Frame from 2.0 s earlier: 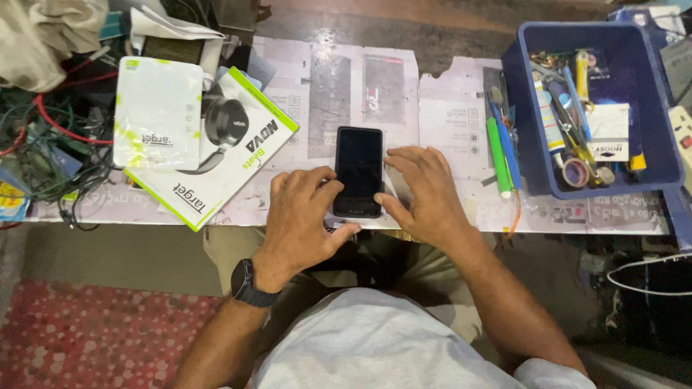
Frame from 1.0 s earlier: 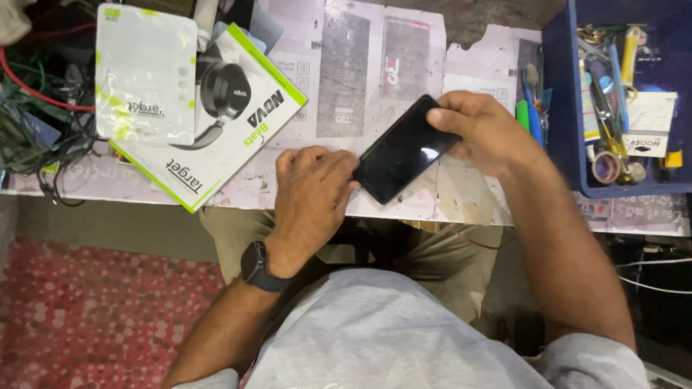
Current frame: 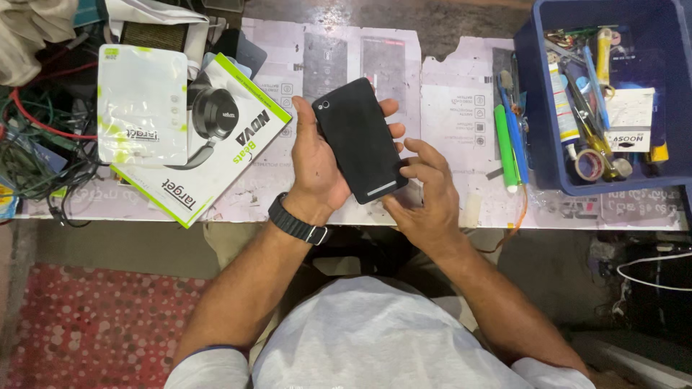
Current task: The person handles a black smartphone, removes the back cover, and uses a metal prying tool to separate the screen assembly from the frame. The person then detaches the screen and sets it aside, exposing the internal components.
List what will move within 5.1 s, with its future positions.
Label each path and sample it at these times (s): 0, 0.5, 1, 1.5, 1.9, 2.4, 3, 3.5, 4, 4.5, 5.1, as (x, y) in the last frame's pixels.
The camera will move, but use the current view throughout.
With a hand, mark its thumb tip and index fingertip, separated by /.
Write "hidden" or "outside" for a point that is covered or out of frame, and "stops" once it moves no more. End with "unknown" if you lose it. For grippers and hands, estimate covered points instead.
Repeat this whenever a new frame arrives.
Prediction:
smartphone with black screen and silver back: (360, 140) (365, 139) (391, 123) (390, 141) (394, 144) (394, 140) (390, 154) (398, 154) stops
black phone back cover: (360, 140) (365, 139) (391, 123) (390, 141) (394, 144) (394, 140) (388, 154) (398, 154) stops
left hand: (290, 101)/(368, 83) (319, 100)/(374, 90) (371, 109)/(375, 90) (368, 108)/(374, 77) (368, 112)/(377, 87) (359, 110)/(364, 85) (361, 115)/(366, 90) (364, 117)/(370, 91) stops
right hand: (379, 191)/(407, 167) (367, 199)/(391, 164) (403, 162)/(410, 119) (395, 159)/(417, 110) (416, 143)/(407, 124) (415, 159)/(394, 128) (410, 151)/(384, 131) (438, 148)/(380, 122) stops

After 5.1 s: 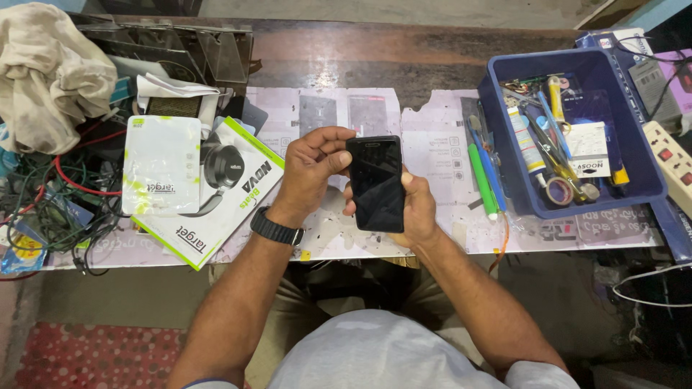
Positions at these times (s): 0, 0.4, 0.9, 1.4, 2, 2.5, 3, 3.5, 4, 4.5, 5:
smartphone with black screen and silver back: (377, 184) (378, 183) (376, 184) (377, 179) (377, 174) (381, 171) (380, 172) (378, 163) (371, 152) (382, 137) (374, 134)
black phone back cover: (377, 184) (378, 183) (376, 184) (377, 179) (377, 174) (381, 171) (381, 172) (376, 163) (367, 150) (383, 137) (374, 134)
left hand: (348, 154)/(353, 134) (348, 154)/(352, 134) (348, 155)/(352, 135) (346, 150)/(347, 135) (343, 150)/(348, 131) (348, 154)/(346, 124) (348, 156)/(355, 133) (355, 156)/(357, 145) (359, 156)/(362, 145) (358, 153)/(362, 144) (357, 136)/(353, 144)
right hand: (405, 173)/(359, 157) (405, 174)/(358, 159) (404, 173)/(360, 158) (406, 164)/(371, 162) (403, 162)/(395, 146) (405, 156)/(402, 147) (399, 158)/(399, 145) (363, 185)/(393, 142) (365, 167)/(387, 135) (362, 160)/(371, 126) (364, 156)/(366, 124)

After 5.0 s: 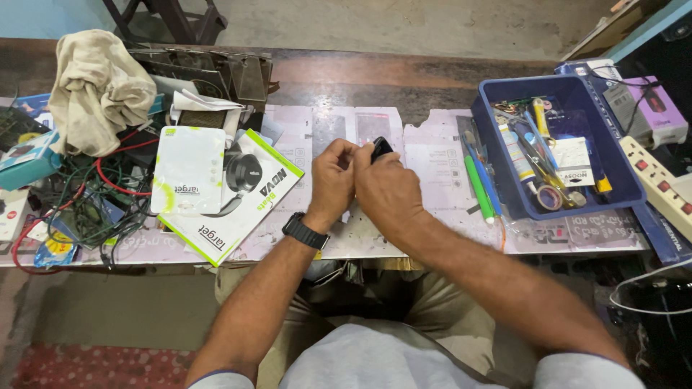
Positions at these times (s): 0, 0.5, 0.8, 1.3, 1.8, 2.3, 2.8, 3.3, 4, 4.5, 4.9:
smartphone with black screen and silver back: (381, 151) (376, 167) (417, 163) (431, 191) (427, 198) (415, 206) (371, 193) (385, 177) (387, 171) (382, 212) (384, 213)
black phone back cover: (381, 151) (374, 167) (379, 182) (370, 178) (314, 168) (299, 153) stops
left hand: (366, 153)/(362, 160) (348, 157)/(350, 159) (353, 155)/(354, 157) (342, 161)/(338, 140) (305, 129)/(308, 122) (337, 145)/(330, 125) (352, 154)/(384, 165) (386, 158)/(379, 149) (363, 127)/(413, 135) (365, 151)/(423, 185) (369, 164)/(416, 191)
right hand: (372, 171)/(374, 143) (354, 185)/(350, 161) (439, 145)/(441, 127) (454, 162)/(448, 148) (447, 164)/(437, 153) (424, 171)/(414, 162) (392, 196)/(406, 177) (401, 187)/(393, 179) (346, 256)/(365, 184) (391, 196)/(391, 169) (403, 185)/(396, 183)

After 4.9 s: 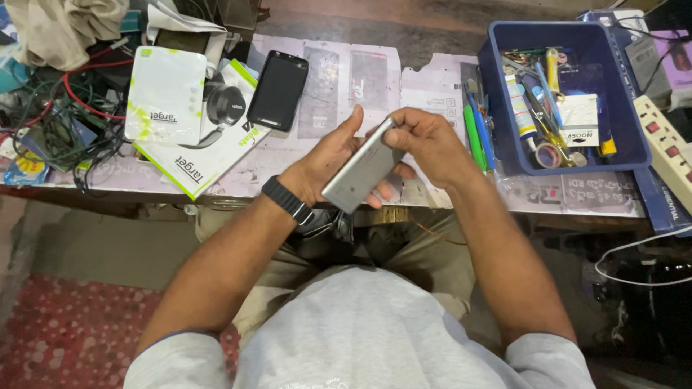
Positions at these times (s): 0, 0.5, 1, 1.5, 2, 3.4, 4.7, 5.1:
smartphone with black screen and silver back: (364, 165) (364, 143) (368, 144) (366, 144) (365, 142) (357, 150) (389, 147) (375, 133)
left hand: (352, 109)/(401, 143) (349, 145)/(359, 132) (347, 149)/(358, 138) (346, 147)/(355, 133) (344, 148)/(354, 133) (341, 147)/(358, 135) (366, 136)/(369, 109) (351, 124)/(351, 102)
right hand: (388, 136)/(381, 133) (392, 117)/(379, 111) (396, 113)/(385, 114) (396, 118)/(388, 112) (399, 125)/(391, 108) (387, 139)/(380, 115) (382, 130)/(363, 123) (377, 124)/(382, 88)

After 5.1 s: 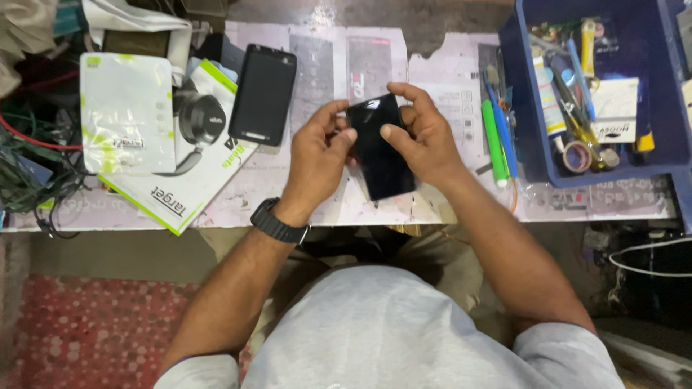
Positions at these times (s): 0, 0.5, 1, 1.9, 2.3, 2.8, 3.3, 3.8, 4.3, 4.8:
metal pin on orange string: hidden hidden hidden hidden hidden (287, 290) (286, 281) (272, 267) (244, 258) (232, 289)
left hand: (353, 132)/(352, 103) (362, 141)/(363, 119) (292, 294)/(294, 289) (334, 230)/(355, 241) (318, 242)/(337, 253) (330, 337)/(337, 350) (340, 339)/(346, 342) (215, 243)/(210, 246) (207, 270)/(227, 280) (233, 334)/(250, 347)
right hand: (384, 131)/(389, 86) (395, 119)/(402, 114) (389, 125)/(395, 130) (362, 264)/(345, 244) (392, 255)/(383, 262) (287, 262)/(274, 201) (256, 241)/(234, 250) (287, 286)/(287, 289) (293, 275)/(282, 255) (290, 276)/(280, 242)

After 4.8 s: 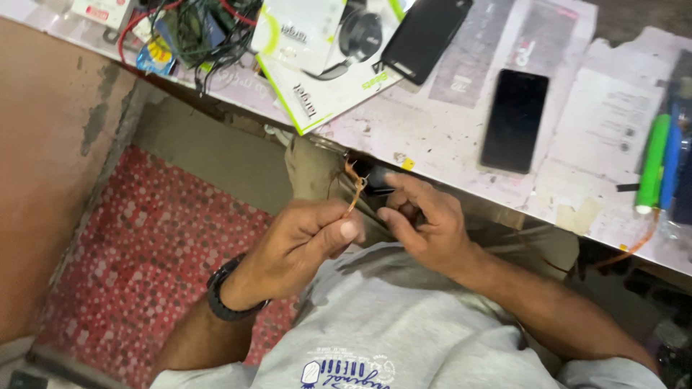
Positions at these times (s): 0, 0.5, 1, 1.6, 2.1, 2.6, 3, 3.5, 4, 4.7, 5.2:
smartphone with black screen and silver back: (514, 121) (514, 121) (514, 121) (514, 121) (514, 121) (514, 121) (514, 121) (514, 121) (508, 125) (502, 114) (502, 144)
metal pin on orange string: (358, 189) (472, 202) (557, 122) (603, 124) (556, 129) (558, 138) (550, 137) (537, 170) (519, 174) (564, 156) (558, 157)
left hand: (350, 224)/(350, 249) (480, 246)/(445, 250) (532, 185)/(522, 146) (597, 119)/(579, 115) (577, 120)/(553, 129) (567, 135)/(548, 140) (561, 131)/(542, 141) (501, 146)/(464, 113) (532, 130)/(504, 134) (517, 109)/(550, 109) (528, 143)/(545, 96)
right hand: (387, 214)/(395, 177) (457, 181)/(469, 165) (570, 136)/(582, 127) (604, 144)/(642, 103) (551, 143)/(544, 125) (545, 147)/(537, 132) (549, 141)/(536, 140) (542, 173)/(545, 164) (523, 179)/(520, 171) (583, 154)/(569, 141) (571, 148)/(569, 135)

